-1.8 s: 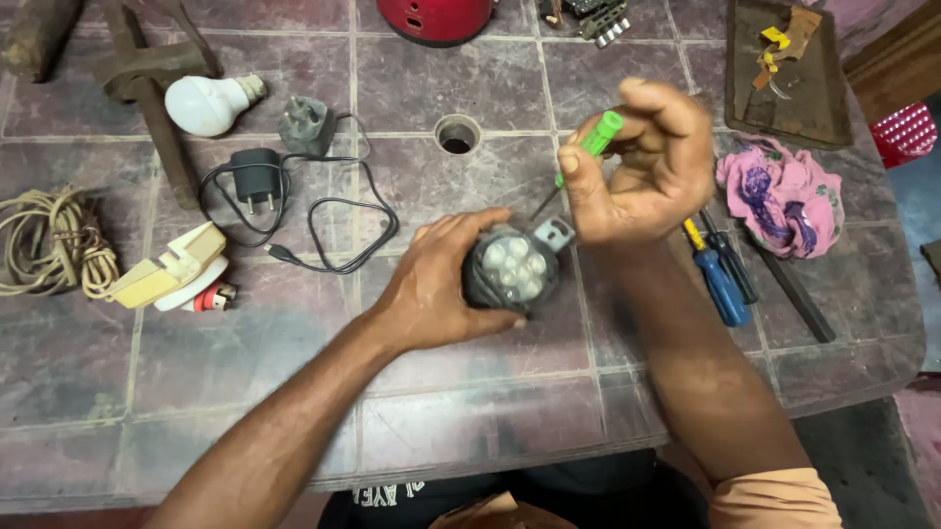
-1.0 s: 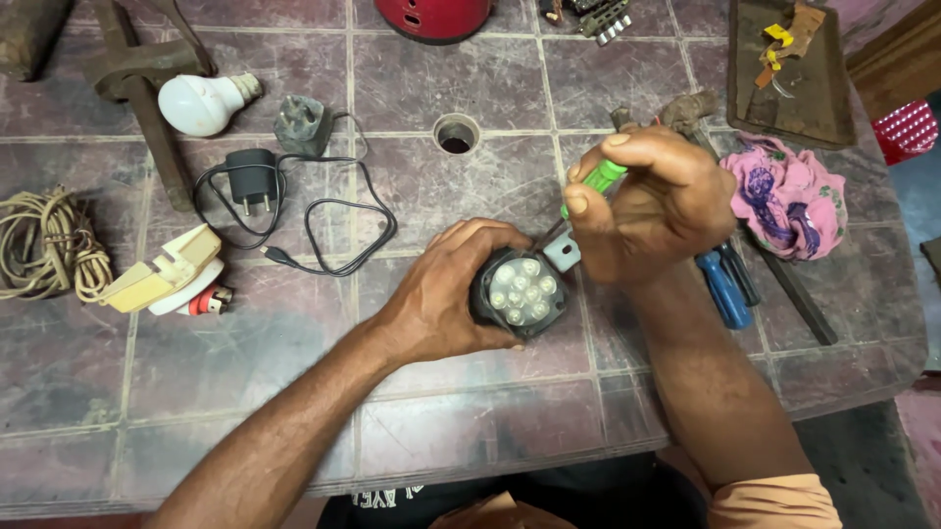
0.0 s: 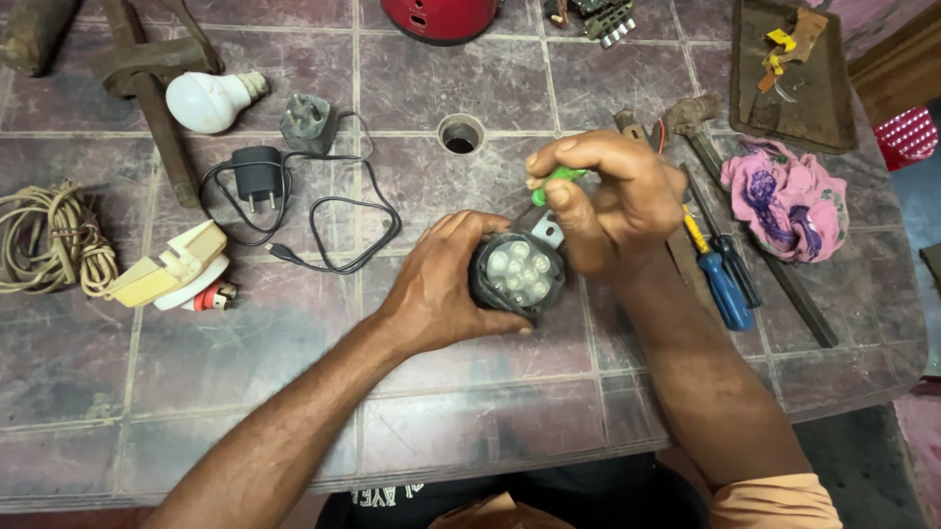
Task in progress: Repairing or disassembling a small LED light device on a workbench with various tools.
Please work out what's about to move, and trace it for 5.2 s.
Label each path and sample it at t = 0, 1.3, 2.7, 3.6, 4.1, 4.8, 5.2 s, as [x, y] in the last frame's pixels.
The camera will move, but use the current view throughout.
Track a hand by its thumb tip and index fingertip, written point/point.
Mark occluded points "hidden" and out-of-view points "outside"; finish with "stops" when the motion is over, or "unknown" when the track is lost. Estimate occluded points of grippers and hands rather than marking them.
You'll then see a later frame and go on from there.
green-handled screwdriver: [547, 187] [538, 190] [521, 202] [550, 178] [558, 186] [546, 190] [534, 181]
left hand: [523, 331]/[507, 229] [524, 332]/[511, 231] [550, 328]/[514, 246] [532, 335]/[494, 200] [532, 337]/[503, 229] [533, 336]/[504, 226] [531, 318]/[497, 222]
right hand: [550, 184]/[568, 150] [538, 183]/[550, 154] [483, 193]/[503, 181] [545, 161]/[566, 121] [560, 172]/[578, 131] [546, 177]/[562, 141] [498, 196]/[537, 139]

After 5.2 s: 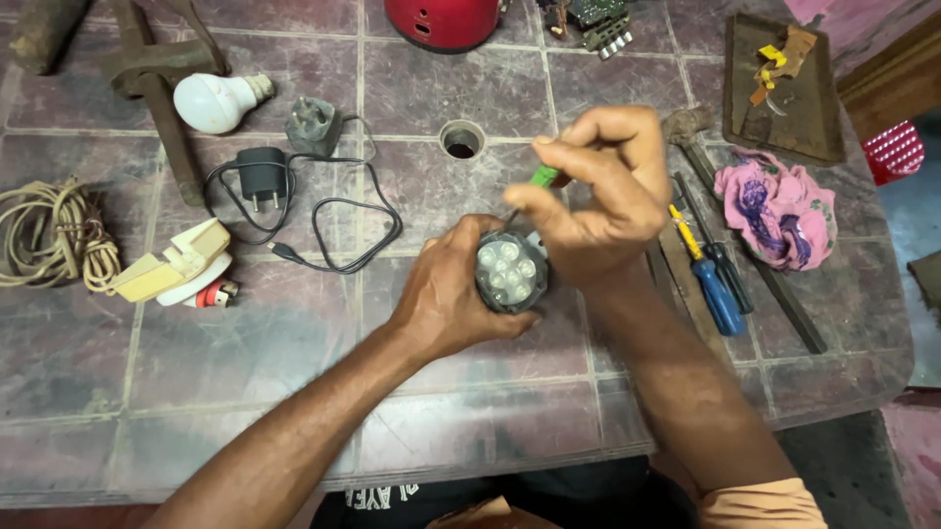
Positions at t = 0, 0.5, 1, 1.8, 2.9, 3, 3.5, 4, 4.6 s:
green-handled screwdriver: [537, 184] [524, 184] [517, 192] [516, 201] hidden hidden [519, 188] [512, 202] [523, 194]
right hand: [502, 198]/[540, 143] [508, 149]/[544, 143] [512, 154]/[541, 151] [506, 174]/[528, 163] [539, 165]/[526, 203] [556, 151]/[540, 194] [508, 164]/[533, 137] [508, 171]/[520, 153] [524, 170]/[529, 155]

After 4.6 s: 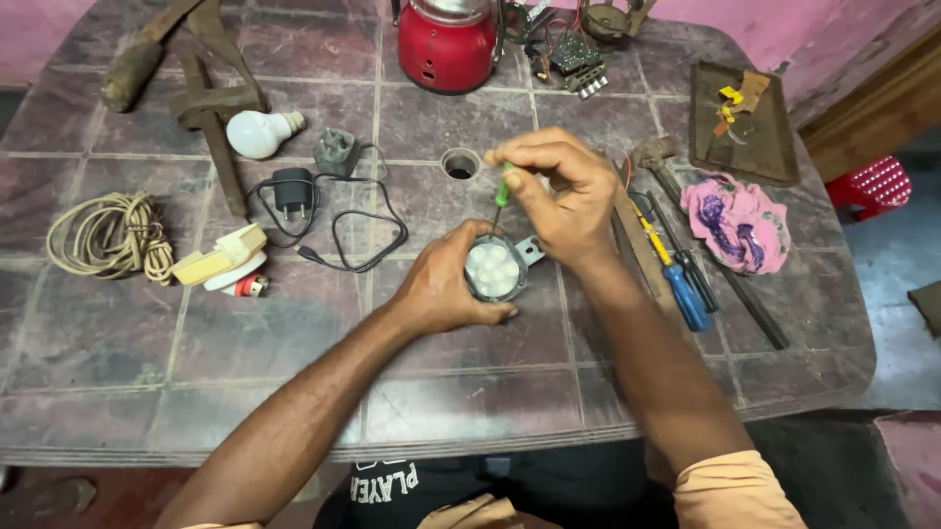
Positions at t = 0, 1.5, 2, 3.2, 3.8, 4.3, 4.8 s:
green-handled screwdriver: [503, 191] [544, 291] [529, 252] [507, 181] [489, 164] [499, 187] [500, 174]
round black LED light with metal bracket: [494, 269] [515, 338] [505, 327] [489, 265] stops
left hand: [509, 313]/[497, 233] [526, 378]/[514, 291] [521, 374]/[499, 279] [499, 307]/[492, 205] [500, 304]/[488, 204] [499, 313]/[477, 190] [500, 313]/[480, 193]
right hand: [503, 171]/[507, 159] [544, 309]/[567, 287] [526, 255]/[554, 235] [491, 189]/[505, 169] [481, 183]/[486, 148] [489, 181]/[508, 162] [511, 165]/[501, 152]

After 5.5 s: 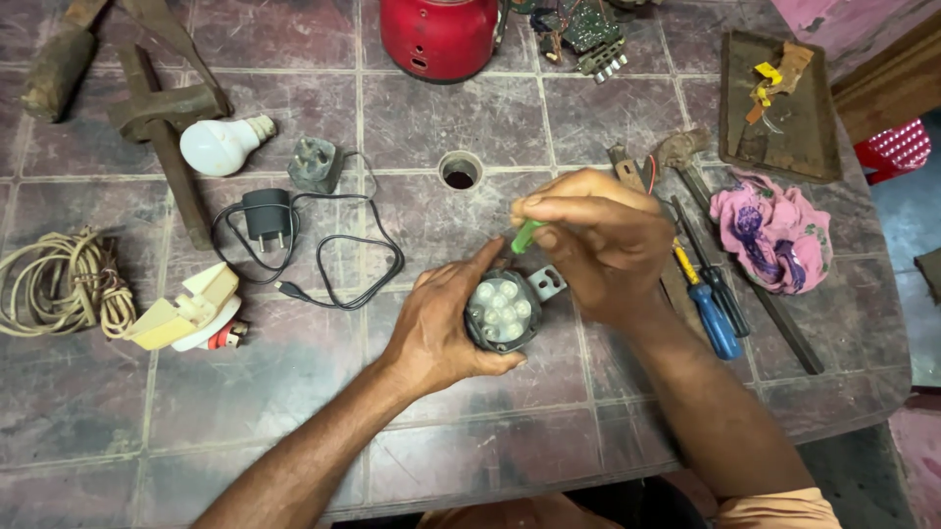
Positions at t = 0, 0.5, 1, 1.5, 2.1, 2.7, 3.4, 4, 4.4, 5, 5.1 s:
green-handled screwdriver: [523, 238] [519, 247] [537, 230] [537, 223] [537, 229] [546, 226] [548, 245] hidden hidden [663, 189] [663, 190]
left hand: [514, 367]/[496, 237] [512, 366]/[494, 236] [514, 364]/[497, 235] [512, 365]/[496, 234] [513, 365]/[495, 234] [512, 364]/[497, 235] [519, 355]/[477, 218] [522, 353]/[463, 215] [524, 356]/[473, 215] [518, 353]/[474, 218] [520, 347]/[470, 216]
right hand: [532, 229]/[530, 207] [513, 231]/[539, 210] [546, 218]/[526, 196] [557, 207]/[547, 181] [557, 213]/[553, 193] [554, 215]/[559, 188] [508, 261]/[506, 247] [489, 268]/[496, 260] [496, 262]/[506, 257] [626, 213]/[626, 202] [629, 211]/[628, 203]

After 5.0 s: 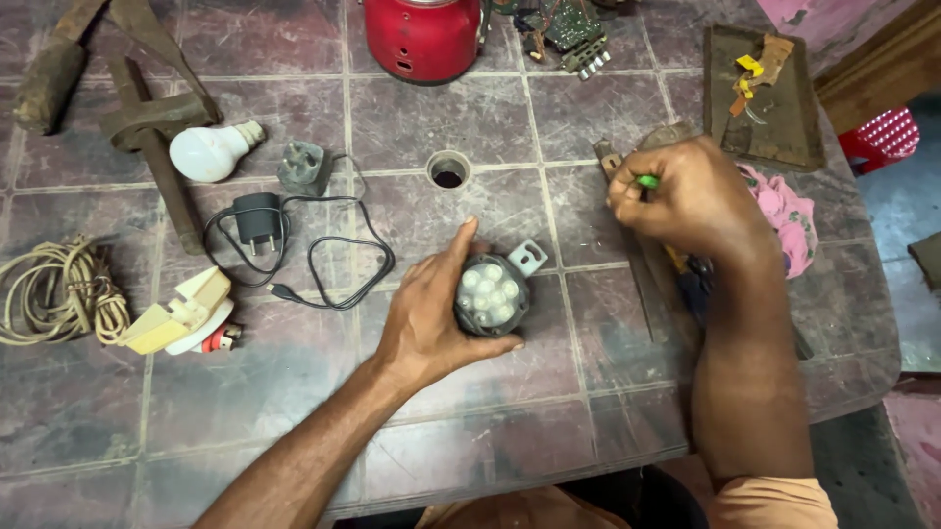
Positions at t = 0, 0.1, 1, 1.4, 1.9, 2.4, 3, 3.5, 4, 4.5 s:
green-handled screwdriver: [647, 182] [646, 184] hidden hidden [537, 209] stops
round black LED light with metal bracket: [491, 295] [488, 291] [472, 278] [470, 277] [480, 275] [504, 240] [498, 259] [490, 263] [484, 260] [501, 269]
left hand: [513, 351]/[466, 217] [515, 344]/[462, 215] [508, 323]/[455, 221] [505, 322]/[454, 221] [515, 327]/[465, 225] [516, 298]/[472, 195] [509, 315]/[478, 212] [507, 306]/[485, 211] [508, 302]/[472, 205] [517, 322]/[479, 219]
right hand: [617, 209]/[616, 198] [620, 207]/[619, 199] [509, 237]/[507, 224] [531, 186]/[524, 173] [519, 307]/[478, 222] [517, 264]/[516, 212] [514, 283]/[515, 219] [516, 285]/[513, 220] [523, 280]/[511, 203] [546, 245]/[524, 225]

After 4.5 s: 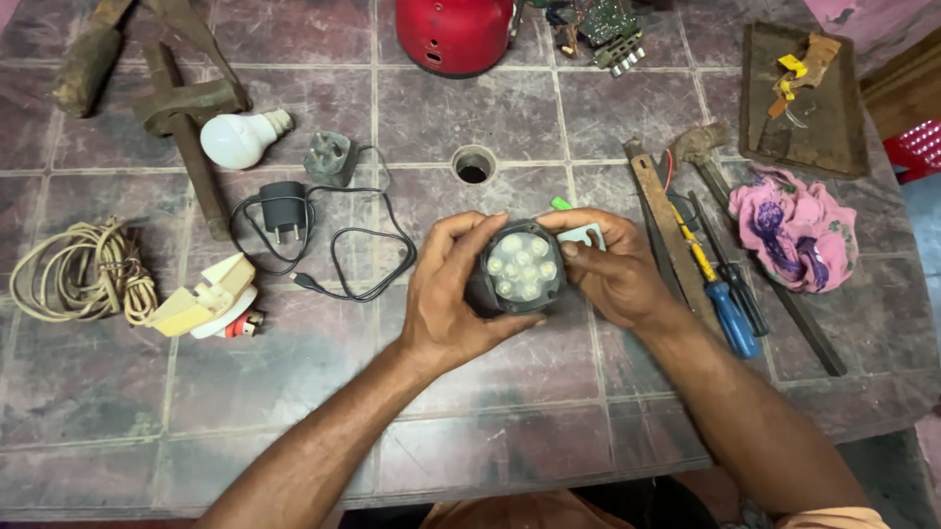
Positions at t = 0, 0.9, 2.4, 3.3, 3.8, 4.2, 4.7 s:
left hand: [537, 322]/[501, 217] [541, 326]/[483, 197] [530, 333]/[517, 236] [529, 322]/[508, 230] [517, 311]/[499, 221] [504, 304]/[487, 215] [518, 310]/[489, 219]
right hand: [568, 244]/[546, 223] [560, 242]/[542, 229] [549, 307]/[535, 247] [553, 299]/[543, 237] [577, 267]/[565, 216] [597, 259]/[568, 205] [624, 238]/[583, 195]

